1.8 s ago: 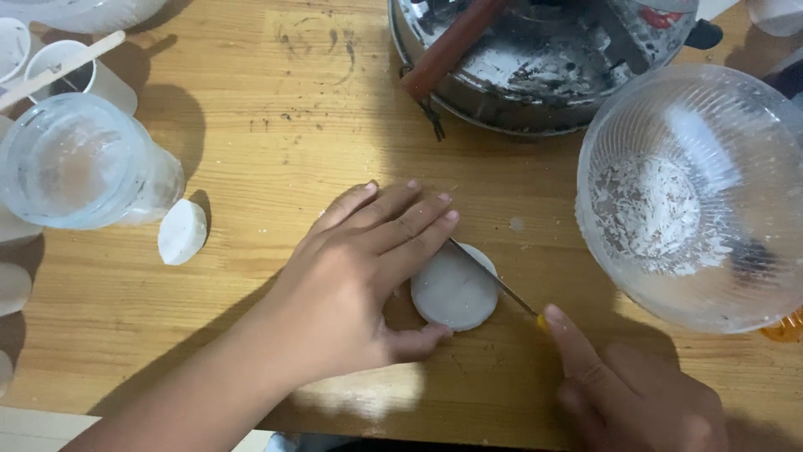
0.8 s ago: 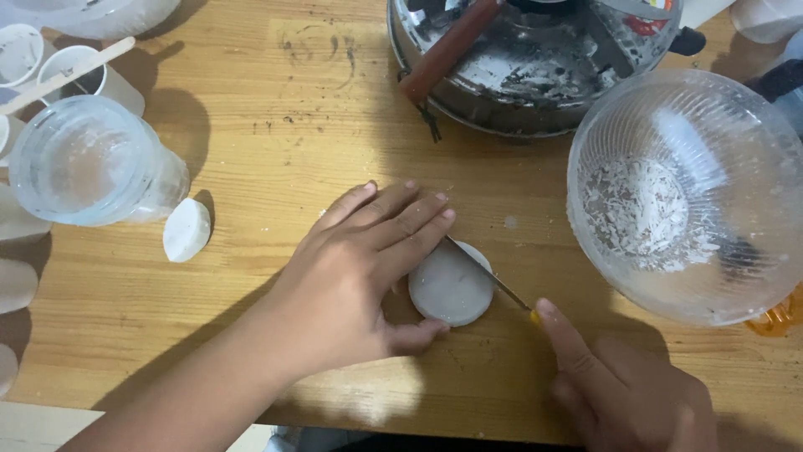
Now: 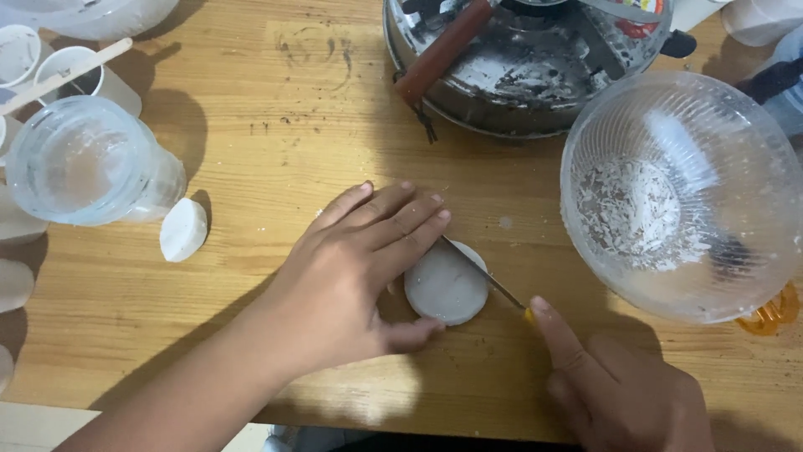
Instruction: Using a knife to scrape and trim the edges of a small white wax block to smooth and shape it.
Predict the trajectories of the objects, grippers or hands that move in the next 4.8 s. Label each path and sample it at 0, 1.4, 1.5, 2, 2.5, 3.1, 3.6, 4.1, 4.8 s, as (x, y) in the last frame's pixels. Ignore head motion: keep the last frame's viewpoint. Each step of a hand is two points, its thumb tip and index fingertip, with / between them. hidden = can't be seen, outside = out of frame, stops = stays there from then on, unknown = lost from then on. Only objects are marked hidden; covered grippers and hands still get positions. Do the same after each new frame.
round white wax disc: (447, 284) (451, 288) (450, 288) (454, 304) (453, 293) (444, 294) (437, 285) (432, 284) (432, 280)
left hand: (440, 325)/(447, 218) (450, 320)/(439, 298) (451, 320)/(435, 298) (467, 341)/(479, 259) (466, 325)/(472, 221) (469, 345)/(470, 214) (462, 333)/(433, 225) (440, 318)/(418, 270) (447, 322)/(400, 288)
right hand: (572, 364)/(546, 307) (534, 320)/(563, 354) (571, 334)/(562, 349) (565, 335)/(559, 349) (573, 337)/(562, 353) (543, 320)/(562, 350) (542, 323)/(569, 341) (532, 329)/(555, 359) (534, 346)/(556, 357)

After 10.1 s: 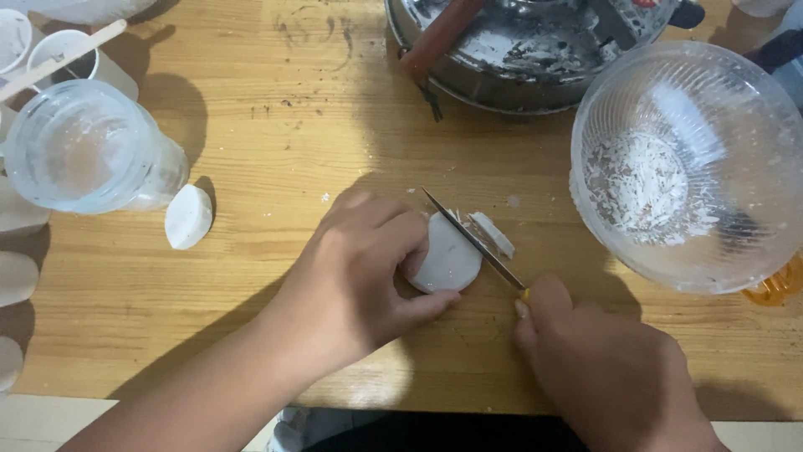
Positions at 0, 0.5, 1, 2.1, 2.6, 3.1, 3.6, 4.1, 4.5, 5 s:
yellow-handled knife: (504, 272) (504, 272) (523, 257) (564, 257) (562, 246) (554, 247) (550, 248) (553, 244) stops
round white wax disc: (445, 255) (437, 263) (429, 279) hidden (359, 334) hidden hidden hidden (410, 381) hidden
left hand: (451, 301)/(396, 274) (449, 296)/(408, 260) (426, 274)/(421, 251) (447, 269)/(387, 275) (356, 152)/(371, 143) (294, 188)/(410, 228) (368, 173)/(441, 209) (414, 209)/(395, 188) (433, 235)/(425, 198) (435, 265)/(433, 250)
right hand: (533, 299)/(563, 328) (532, 299)/(559, 323) (537, 295)/(561, 303) (575, 312)/(573, 284) (574, 303)/(562, 277) (570, 303)/(553, 277) (570, 303)/(550, 277) (572, 302)/(553, 277) stops

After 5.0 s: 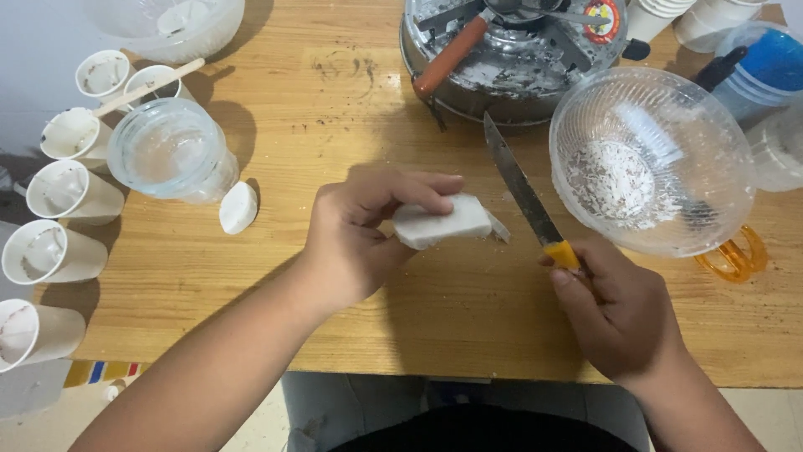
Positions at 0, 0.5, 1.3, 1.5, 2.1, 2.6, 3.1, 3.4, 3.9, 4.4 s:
yellow-handled knife: (546, 229) (545, 229) (534, 235) (544, 251) (560, 266) (557, 238) (534, 246) (564, 244) (564, 242) (558, 257)
round white wax disc: (442, 221) (436, 226) (355, 165) (360, 168) (345, 169) stops
thin white wax sliver: (498, 227) (498, 227) (498, 227) (498, 227) (510, 225) (530, 204) stops
left hand: (443, 230)/(441, 211) (426, 212)/(429, 238) (338, 175)/(333, 152) (376, 180)/(338, 147) (402, 172)/(387, 147) (413, 132)/(439, 121) (388, 168)/(428, 152) (415, 197)/(457, 176) (438, 195)/(470, 185) (439, 207)/(471, 192)
right hand: (562, 271)/(546, 258) (561, 273)/(546, 258) (568, 280)/(571, 272) (583, 301)/(583, 282) (606, 305)/(607, 296) (589, 275)/(596, 268) (579, 281)/(579, 262) (608, 288)/(603, 278) (615, 283)/(610, 259) (599, 290)/(597, 279)

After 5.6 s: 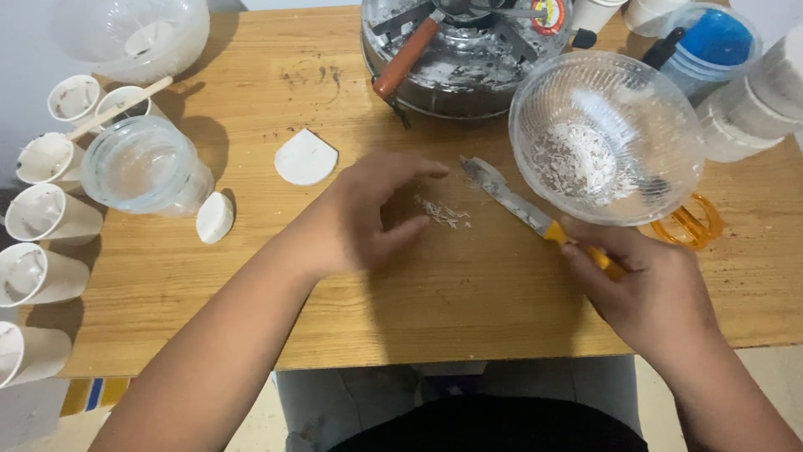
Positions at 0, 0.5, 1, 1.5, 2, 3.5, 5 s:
yellow-handled knife: (540, 222) (535, 222) (535, 224) (534, 227) (537, 225) (502, 237) (690, 181)
small pile of wax shavings: (443, 213) (443, 213) (443, 213) (443, 213) (443, 213) (440, 217) (675, 132)
left hand: (424, 222)/(442, 171) (469, 268)/(482, 158) (469, 271)/(481, 156) (468, 274)/(478, 159) (463, 276)/(481, 163) (447, 239)/(437, 156) (575, 115)/(627, 109)
right hand: (571, 253)/(568, 226) (565, 253)/(566, 224) (566, 253)/(563, 226) (563, 259)/(564, 227) (567, 256)/(565, 221) (541, 264)/(527, 231) (751, 212)/(740, 204)

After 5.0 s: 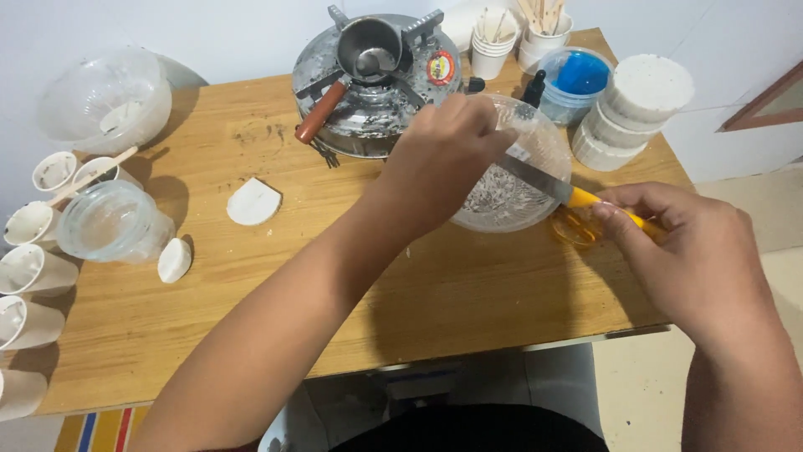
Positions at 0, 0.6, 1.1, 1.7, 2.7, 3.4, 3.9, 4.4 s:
yellow-handled knife: (558, 190) (558, 191) (588, 178) (500, 252) (474, 263) (468, 276) (578, 204) (581, 199)
small pile of wax shavings: (497, 156) (499, 175) hidden hidden hidden hidden hidden hidden
left hand: (461, 147)/(496, 139) (527, 236)/(537, 135) (439, 144)/(511, 110) (391, 285)/(386, 170) (375, 282)/(368, 169) (397, 250)/(377, 152) (449, 112)/(497, 124) (510, 181)/(541, 88)
right hand: (602, 210)/(600, 204) (612, 198)/(601, 178) (620, 207)/(633, 188) (537, 285)/(527, 255) (502, 299)/(498, 266) (500, 305)/(495, 276) (616, 232)/(634, 219) (625, 231)/(635, 214)

